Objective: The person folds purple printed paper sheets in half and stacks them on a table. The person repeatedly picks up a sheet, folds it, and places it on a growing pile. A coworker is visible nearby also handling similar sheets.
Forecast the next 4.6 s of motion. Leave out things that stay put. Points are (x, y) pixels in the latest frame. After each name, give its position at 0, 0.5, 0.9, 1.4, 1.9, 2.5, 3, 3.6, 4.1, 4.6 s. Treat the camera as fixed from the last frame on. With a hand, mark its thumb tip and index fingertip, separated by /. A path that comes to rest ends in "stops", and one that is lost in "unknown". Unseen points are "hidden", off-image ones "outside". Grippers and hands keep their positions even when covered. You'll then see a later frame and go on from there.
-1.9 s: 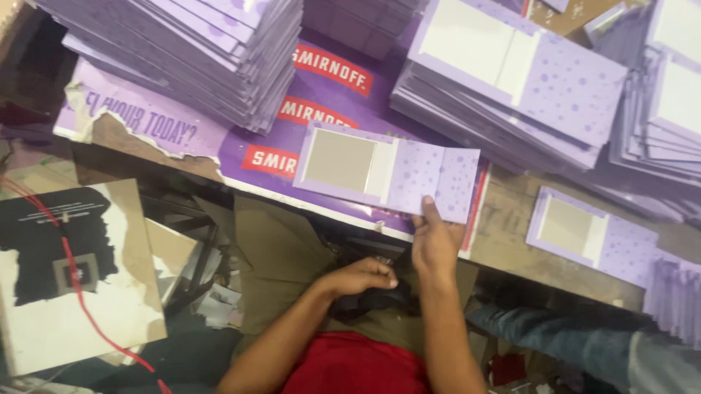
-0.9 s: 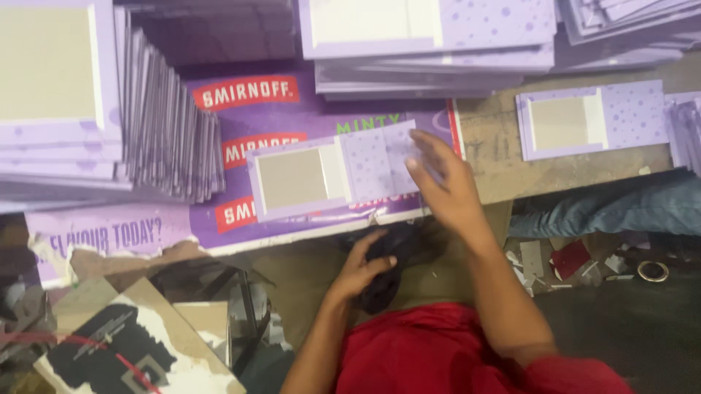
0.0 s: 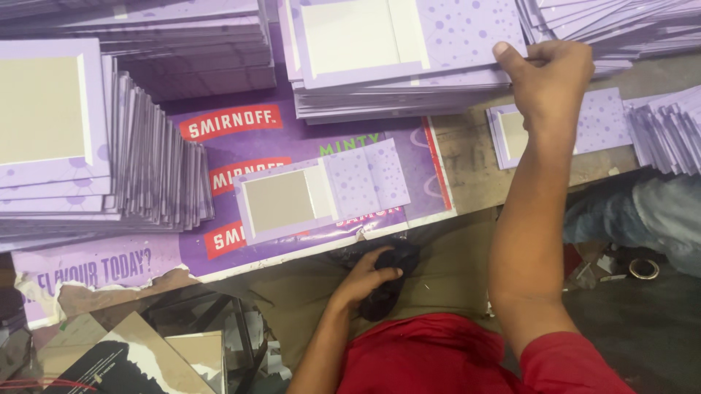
purple dotted sheet with white panel: (410, 33) (348, 193) (321, 179) (312, 181) (320, 193) (324, 162) (302, 146) (299, 158) (310, 190) (320, 181)
black cloth: (388, 279) (382, 297) (394, 300) (357, 159) (370, 197) (350, 215) (363, 169) (343, 163) (225, 163) (174, 227)
left hand: (398, 274)/(398, 250) (390, 300)/(393, 274) (403, 314)/(403, 288) (364, 168)/(361, 136) (380, 211)/(375, 189) (357, 225)/(346, 203) (376, 161)/(364, 151) (346, 166)/(337, 153) (233, 156)/(223, 148) (184, 225)/(187, 211)
right hand: (502, 50)/(526, 62) (446, 181)/(444, 156) (394, 187)/(397, 177) (384, 183)/(382, 185) (391, 188)/(387, 181) (403, 179)/(395, 175) (383, 185)/(384, 183) (373, 189)/(387, 181) (375, 209)/(392, 205) (403, 179)/(388, 177)

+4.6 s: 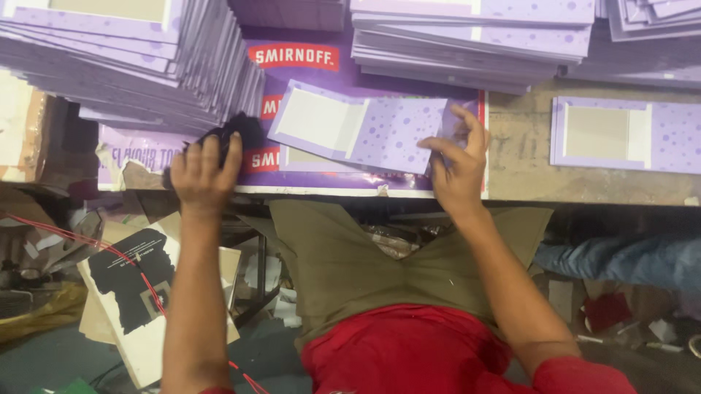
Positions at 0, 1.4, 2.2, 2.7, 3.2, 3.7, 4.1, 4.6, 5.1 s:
purple dotted sheet with white panel: (359, 129) (344, 139) (344, 139) (343, 139) (345, 137) (346, 135) (349, 145) (343, 137) (337, 138)
black cloth: (225, 144) (187, 171) stops
left hand: (233, 147)/(238, 135) (386, 145)/(375, 103) (390, 160)/(380, 104) (387, 144)/(381, 104) (386, 138)/(382, 105) (381, 131)/(380, 106) (392, 151)/(379, 108) (385, 152)/(371, 108) (381, 145)/(370, 108)
right hand: (441, 151)/(426, 144) (397, 125)/(417, 104) (397, 126)/(419, 105) (399, 148)/(423, 118) (400, 132)/(428, 111) (395, 179)/(419, 167) (401, 182)/(428, 156) (400, 150)/(433, 151) (402, 147)/(417, 128)

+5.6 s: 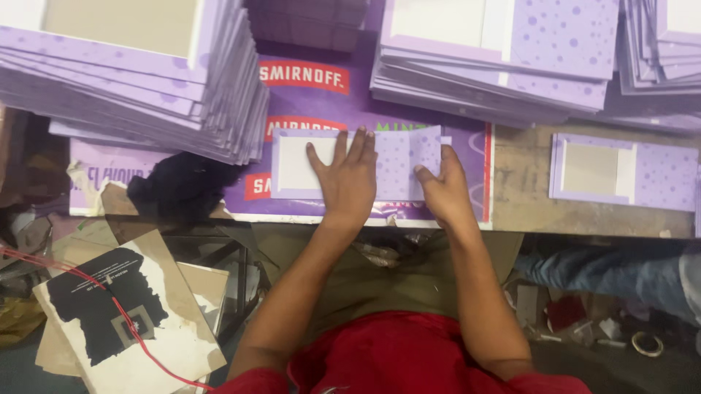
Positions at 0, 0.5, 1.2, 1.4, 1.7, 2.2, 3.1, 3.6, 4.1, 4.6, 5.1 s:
purple dotted sheet with white panel: (359, 164) (372, 171) (373, 176) (377, 178) (374, 179) (381, 177) stops
purple dotted sheet with white panel: (499, 31) (499, 31) (499, 31) (499, 31) (499, 31) (499, 31) (553, 45) (543, 47) (601, 39) (424, 171) (411, 178)
left hand: (373, 157)/(369, 136) (377, 172)/(370, 141) (394, 215)/(376, 153) (387, 219)/(381, 155) (382, 220)/(380, 156) (388, 219)/(384, 156) (386, 218)/(382, 156) (385, 218)/(381, 156) (379, 218)/(373, 160) (309, 179)/(338, 158) (343, 196)/(320, 171)
right hand: (419, 168)/(429, 145) (399, 186)/(403, 166) (424, 197)/(428, 187) (433, 205)/(456, 188) (432, 206)/(447, 189) (585, 90)/(615, 99) (590, 83)/(633, 82) (600, 77)/(620, 80) (645, 85)/(654, 76) (499, 199)/(499, 183) (459, 199)/(461, 186)

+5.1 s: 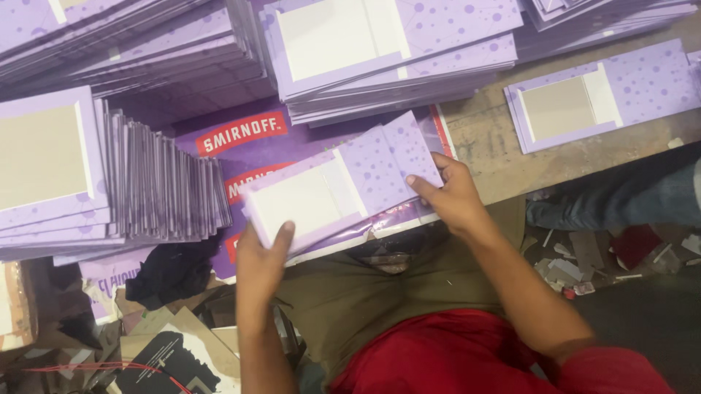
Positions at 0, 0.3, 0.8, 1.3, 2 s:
purple dotted sheet with white panel: (342, 186) (345, 177) (329, 193) (342, 181) (329, 186)
left hand: (287, 229)/(260, 213) (349, 196)/(327, 161) (356, 200)/(340, 170) (358, 198)/(329, 155) (337, 232)/(312, 156)
right hand: (408, 180)/(406, 165) (405, 174)/(402, 156) (373, 198)/(369, 174) (400, 166)/(399, 144) (387, 189)/(401, 159)

